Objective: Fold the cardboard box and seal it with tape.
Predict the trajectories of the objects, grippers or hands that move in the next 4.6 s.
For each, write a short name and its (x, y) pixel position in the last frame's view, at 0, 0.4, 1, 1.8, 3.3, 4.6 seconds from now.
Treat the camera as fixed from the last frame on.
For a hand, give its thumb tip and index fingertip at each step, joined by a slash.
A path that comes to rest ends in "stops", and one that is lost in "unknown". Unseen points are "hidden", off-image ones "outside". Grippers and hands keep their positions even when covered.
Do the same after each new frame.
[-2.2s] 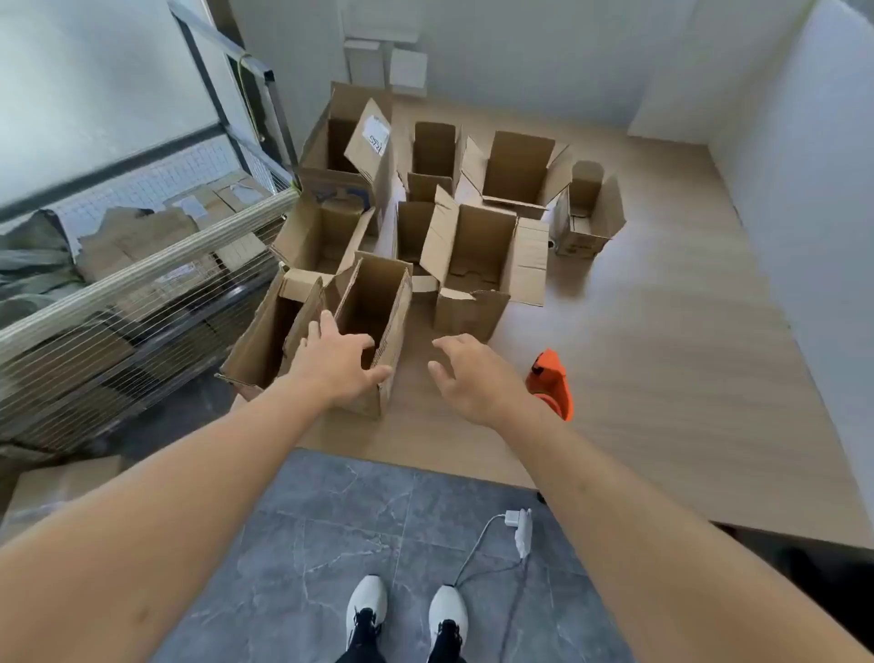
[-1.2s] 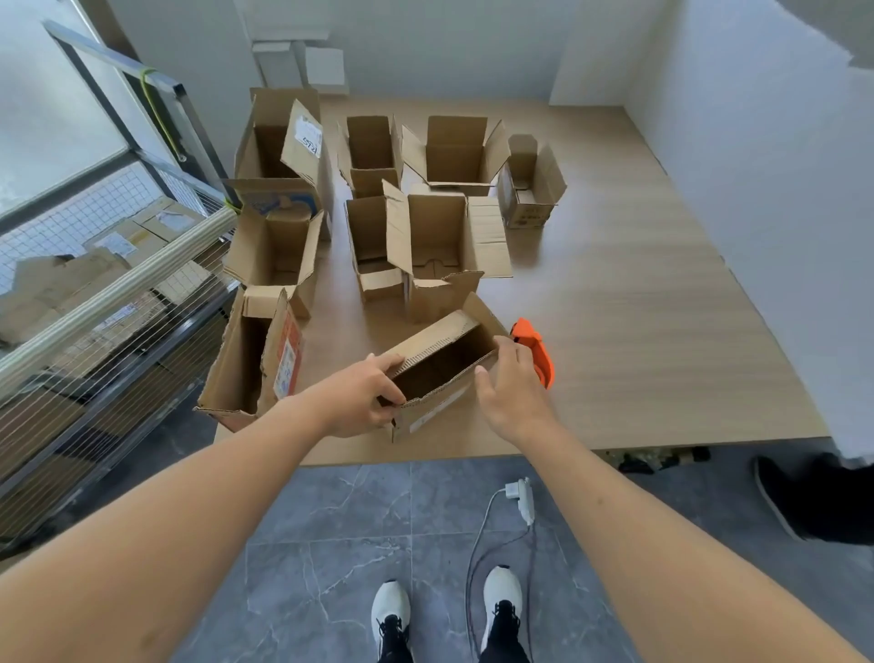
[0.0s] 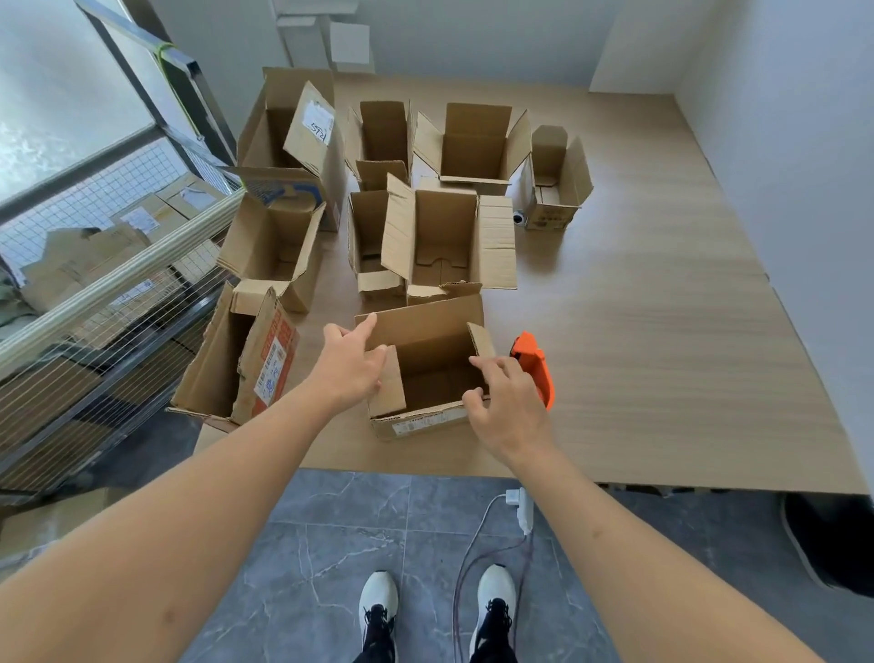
narrow cardboard box with white label: (426, 366) (428, 379) (437, 380) (451, 365) (455, 375) (455, 375)
orange tape dispenser: (534, 368) (534, 368) (534, 368) (521, 373) (516, 335) (462, 354)
left hand: (381, 345)/(370, 307) (378, 387)/(366, 304) (403, 387)/(404, 353) (435, 370)/(449, 359) (501, 407)/(512, 367) (452, 377)/(445, 362)
right hand: (475, 386)/(474, 357) (474, 378)/(471, 367) (473, 379)/(504, 346) (534, 380)/(542, 358) (523, 360)/(550, 356) (488, 384)/(519, 348)

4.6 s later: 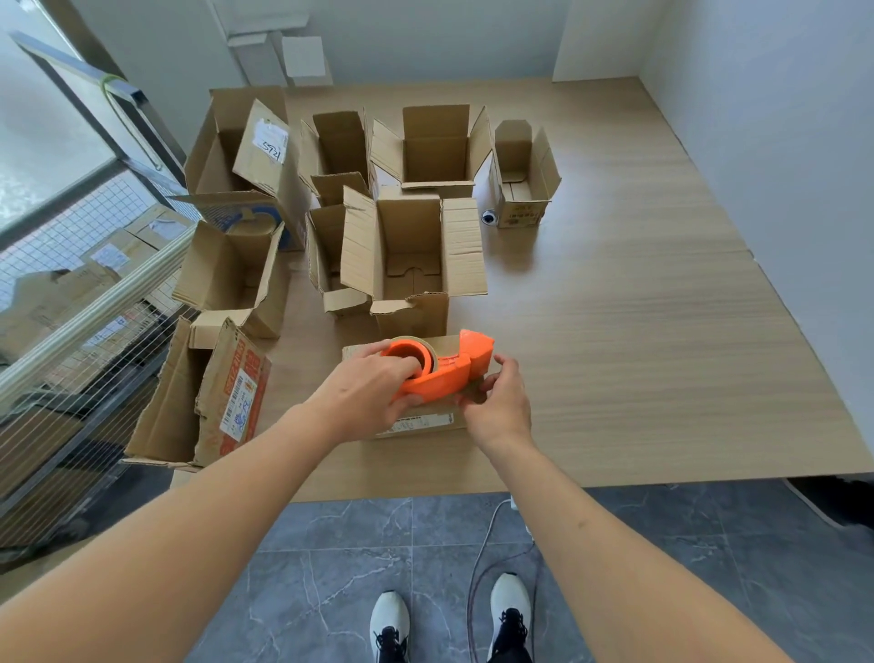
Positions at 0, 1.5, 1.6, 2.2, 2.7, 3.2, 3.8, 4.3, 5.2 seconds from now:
narrow cardboard box with white label: (407, 396) (407, 396) (407, 396) (407, 396) (407, 396) (407, 396) (422, 395) (410, 398) (468, 390)
orange tape dispenser: (437, 366) (421, 372) (421, 371) (430, 372) (422, 370) (420, 364) (419, 367) (401, 371) (350, 390)
left hand: (421, 395)/(413, 380) (380, 394)/(428, 367) (380, 393)/(429, 363) (416, 380)/(436, 338) (411, 372)/(427, 338) (411, 367)/(428, 333) (412, 369)/(426, 334) (400, 369)/(420, 337) (352, 381)/(371, 353)
right hand: (464, 398)/(494, 356) (477, 356)/(483, 362) (479, 355)/(485, 361) (483, 356)/(485, 364) (488, 367)/(491, 370) (474, 364)/(482, 370) (466, 358)/(472, 356) (464, 363)/(471, 358) (534, 366)/(538, 364)

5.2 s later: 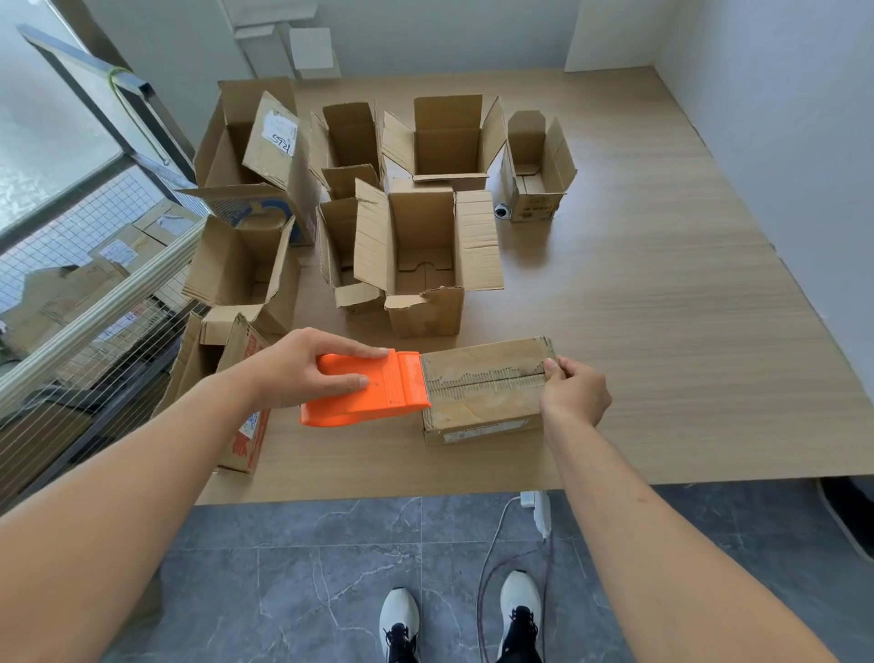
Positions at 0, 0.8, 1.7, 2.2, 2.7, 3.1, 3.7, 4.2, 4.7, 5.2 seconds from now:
orange tape dispenser: (367, 388) (369, 397) (346, 409) (345, 408) (343, 410) (341, 410) (359, 407) (361, 406) (362, 397) (370, 395)
left hand: (369, 378)/(387, 349) (367, 386)/(380, 355) (352, 387)/(369, 373) (346, 394)/(361, 377) (338, 398)/(356, 380) (338, 397)/(357, 380) (384, 382)/(393, 371) (389, 366)/(393, 369) (401, 362)/(395, 362) (418, 371)/(407, 361)
right hand: (552, 363)/(556, 361) (438, 373)/(498, 329) (419, 387)/(492, 329) stops

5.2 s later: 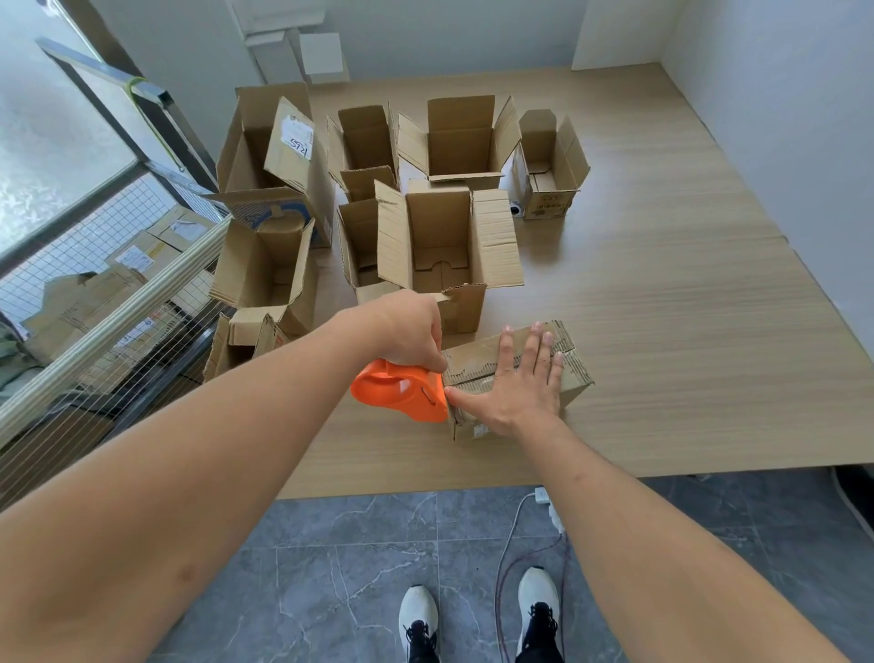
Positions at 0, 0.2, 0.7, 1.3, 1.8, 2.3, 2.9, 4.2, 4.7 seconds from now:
narrow cardboard box with white label: (513, 376) (513, 376) (512, 377) (512, 380) (512, 382) (509, 382) (495, 380) (518, 378) (518, 378)
orange tape dispenser: (400, 390) (403, 390) (397, 401) (381, 405) (375, 409) (332, 401) (366, 392) (422, 388) (433, 402)
left hand: (447, 366)/(434, 356) (451, 368)/(439, 359) (433, 370)/(428, 360) (398, 390)/(405, 377) (381, 395)/(391, 382) (329, 392)/(342, 374) (355, 393)/(364, 338) (394, 421)/(410, 381) (401, 431)/(420, 388)
right hand: (441, 383)/(513, 324) (440, 382)/(513, 324) (443, 383)/(514, 326) (444, 386)/(514, 329) (442, 387)/(512, 330) (432, 384)/(514, 329) (457, 443)/(464, 340) (472, 389)/(464, 373) (509, 380)/(477, 378)

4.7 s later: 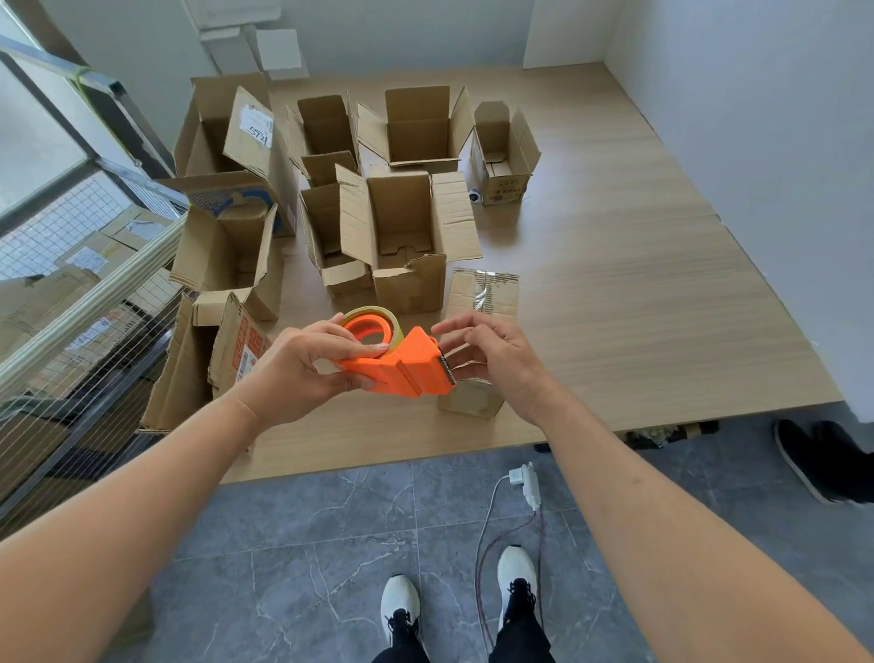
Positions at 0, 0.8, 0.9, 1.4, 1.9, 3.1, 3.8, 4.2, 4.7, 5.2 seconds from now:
orange tape dispenser: (396, 357) (417, 383) (415, 382) (394, 386) (378, 369) (387, 365) (398, 364) (413, 364) (420, 369) (415, 374)
left hand: (367, 384)/(384, 344) (397, 397)/(413, 366) (395, 397)/(411, 368) (377, 401)/(385, 381) (357, 381)/(367, 365) (370, 376)/(378, 362) (381, 372)/(386, 360) (397, 373)/(406, 360) (405, 375)/(410, 363) (398, 380)/(402, 369)
right hand: (467, 335)/(438, 334) (490, 369)/(492, 374) (495, 374)/(498, 378) (537, 397)/(539, 400) (512, 384)/(516, 388) (492, 375)/(487, 363) (523, 375)/(506, 374) (537, 375)/(520, 371) (520, 379)/(506, 344) (471, 371)/(492, 338)

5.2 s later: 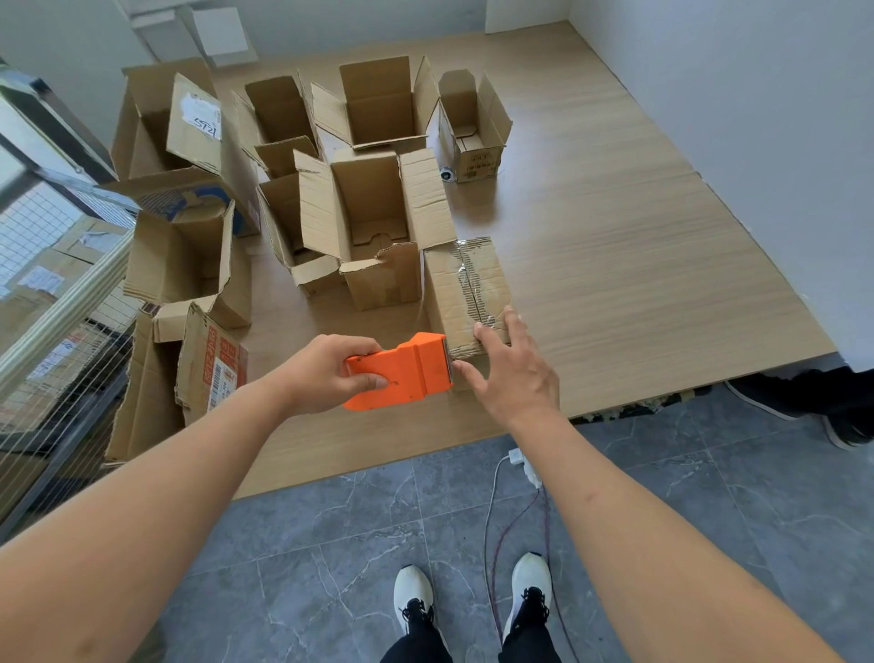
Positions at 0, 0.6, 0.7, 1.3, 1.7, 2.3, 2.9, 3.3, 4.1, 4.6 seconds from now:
narrow cardboard box with white label: (468, 309) (467, 309) (468, 309) (466, 309) (466, 307) (469, 310) (556, 342) (577, 328) (574, 289) (574, 289)
orange tape dispenser: (400, 372) (391, 379) (382, 381) (387, 380) (395, 382) (388, 365) (438, 327) (455, 317) (467, 321) (496, 337)
left hand: (383, 380)/(387, 367) (374, 389)/(382, 368) (366, 392)/(375, 371) (380, 380)/(376, 370) (401, 372)/(392, 367) (383, 364)/(373, 364) (422, 344)/(429, 327) (439, 355)/(438, 345) (445, 356)/(448, 341) (471, 361)/(499, 302)
right hand: (459, 362)/(478, 325) (458, 361)/(477, 324) (457, 361)/(477, 325) (445, 359)/(473, 332) (446, 360)/(468, 329) (462, 365)/(485, 325) (590, 365)/(565, 324) (510, 352)/(565, 305) (550, 311)/(526, 297) (541, 308)/(535, 310)

